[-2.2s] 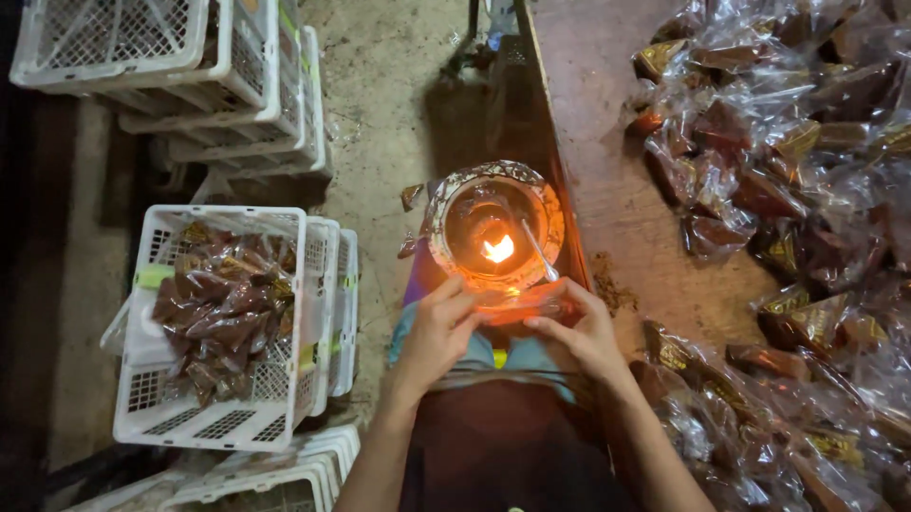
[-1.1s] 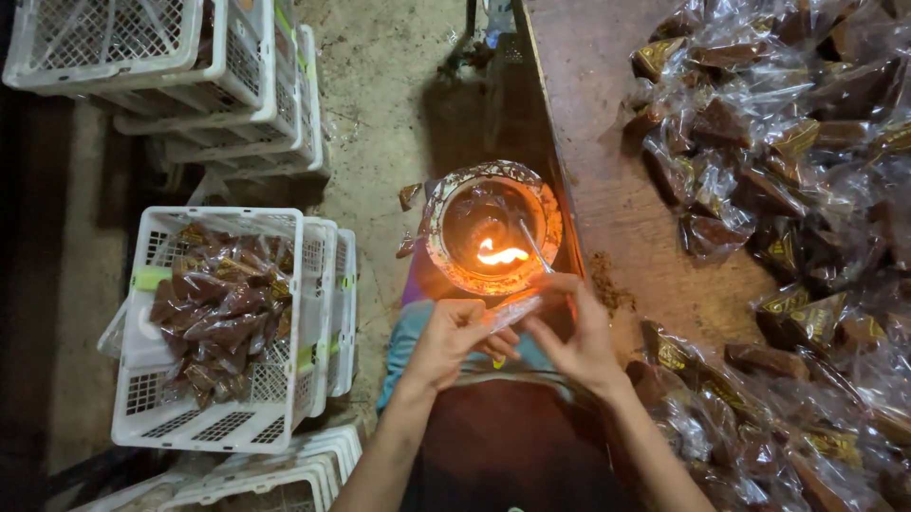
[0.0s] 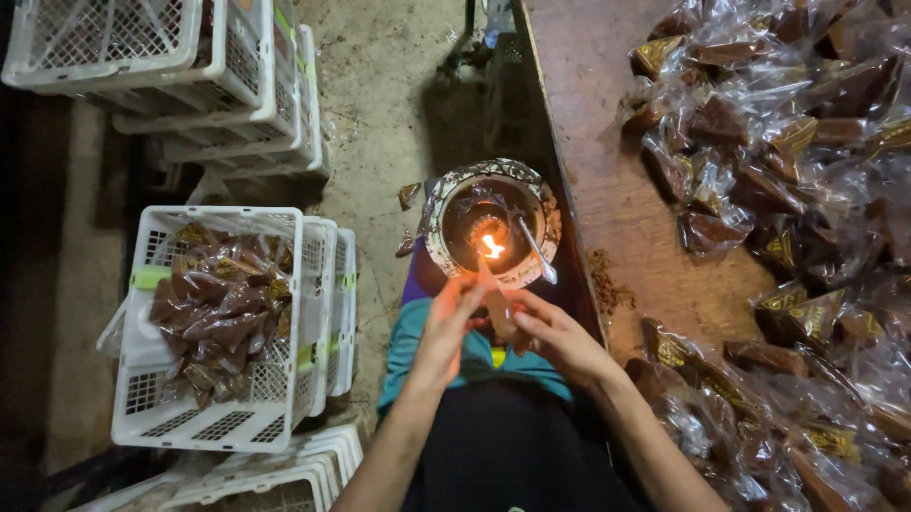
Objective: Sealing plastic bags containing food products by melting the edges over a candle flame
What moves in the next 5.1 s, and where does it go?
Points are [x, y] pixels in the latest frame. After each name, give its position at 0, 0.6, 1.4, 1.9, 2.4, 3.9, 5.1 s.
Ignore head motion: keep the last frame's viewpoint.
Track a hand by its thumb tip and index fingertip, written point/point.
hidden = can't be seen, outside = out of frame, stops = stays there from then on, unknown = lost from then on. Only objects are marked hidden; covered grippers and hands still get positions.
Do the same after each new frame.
clear bag with brown food wedge: [500, 311] [517, 329] [374, 307] [257, 290] stops
clear bag with brown food wedge: [669, 347] [669, 347] [648, 315] [559, 307] [523, 302] [511, 309] [505, 304]
left hand: [480, 285]/[480, 282] [509, 343]/[499, 301] [390, 293]/[411, 262] [545, 343]/[534, 284] [515, 317]/[517, 292] [495, 321]/[496, 305] [433, 278]/[419, 299]
right hand: [518, 314]/[498, 300] [513, 336]/[516, 301] [641, 325]/[651, 301] [538, 315]/[554, 283] [534, 316]/[531, 290] [518, 318]/[525, 312] [517, 294]/[501, 301]

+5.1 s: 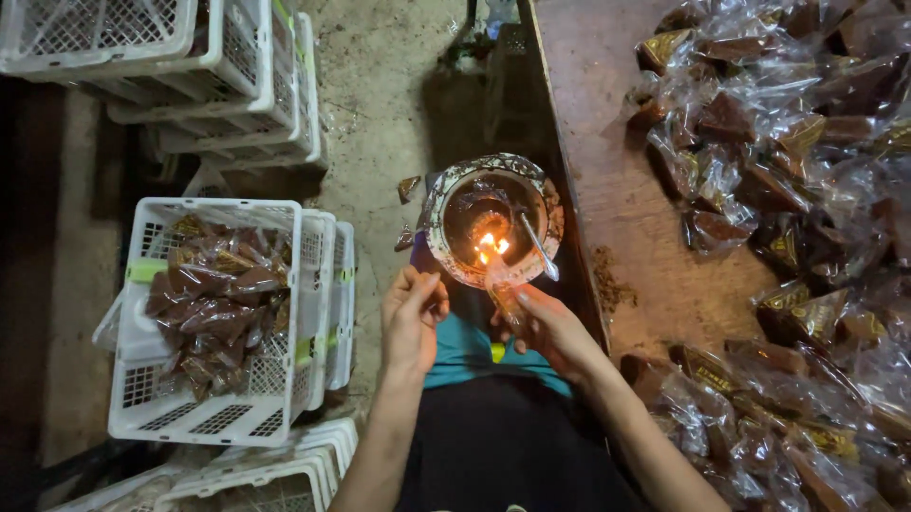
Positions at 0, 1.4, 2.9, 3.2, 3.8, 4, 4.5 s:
clear bag with brown food wedge: [507, 300] [277, 328] [231, 263] stops
clear bag with brown food wedge: [709, 370] hidden [517, 304] [513, 304] [525, 300] [517, 305] [510, 303]
left hand: [434, 274]/[420, 294] [246, 347]/[310, 251] [507, 303]/[505, 296] [463, 279]/[454, 275] [484, 301]/[481, 324] [493, 308]/[468, 328] [441, 286]/[426, 296]
right hand: [518, 290]/[502, 297] [646, 356]/[665, 306] [507, 332]/[512, 296] [524, 316]/[537, 286] [551, 291]/[559, 297] [534, 303]/[547, 291] [502, 323]/[507, 301]

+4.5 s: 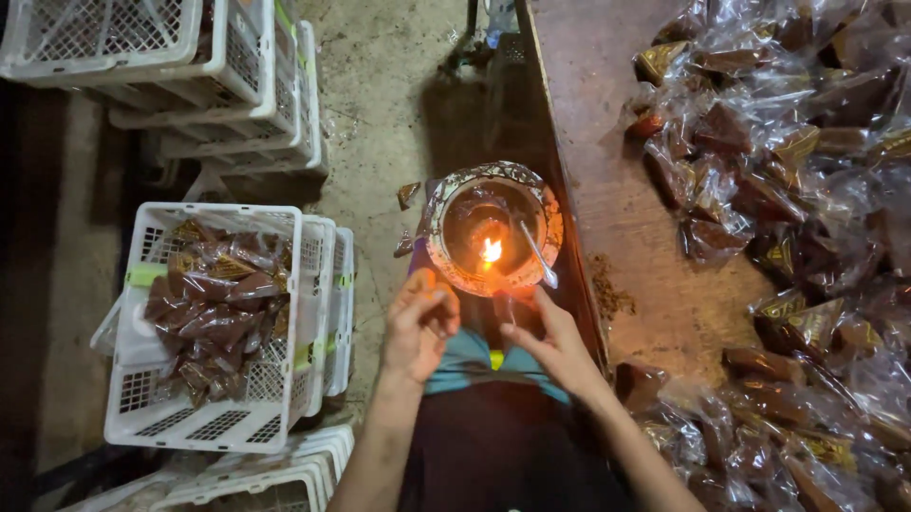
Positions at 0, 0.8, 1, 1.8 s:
clear bag with brown food wedge: [508, 306] [523, 292] [518, 303] [512, 308]
left hand: [440, 290]/[424, 300] [461, 298]/[444, 310] [463, 298]/[447, 311] [492, 317]/[494, 319]
right hand: [499, 326]/[505, 305] [543, 289]/[530, 289] [534, 294]/[519, 293] [535, 319]/[527, 292]

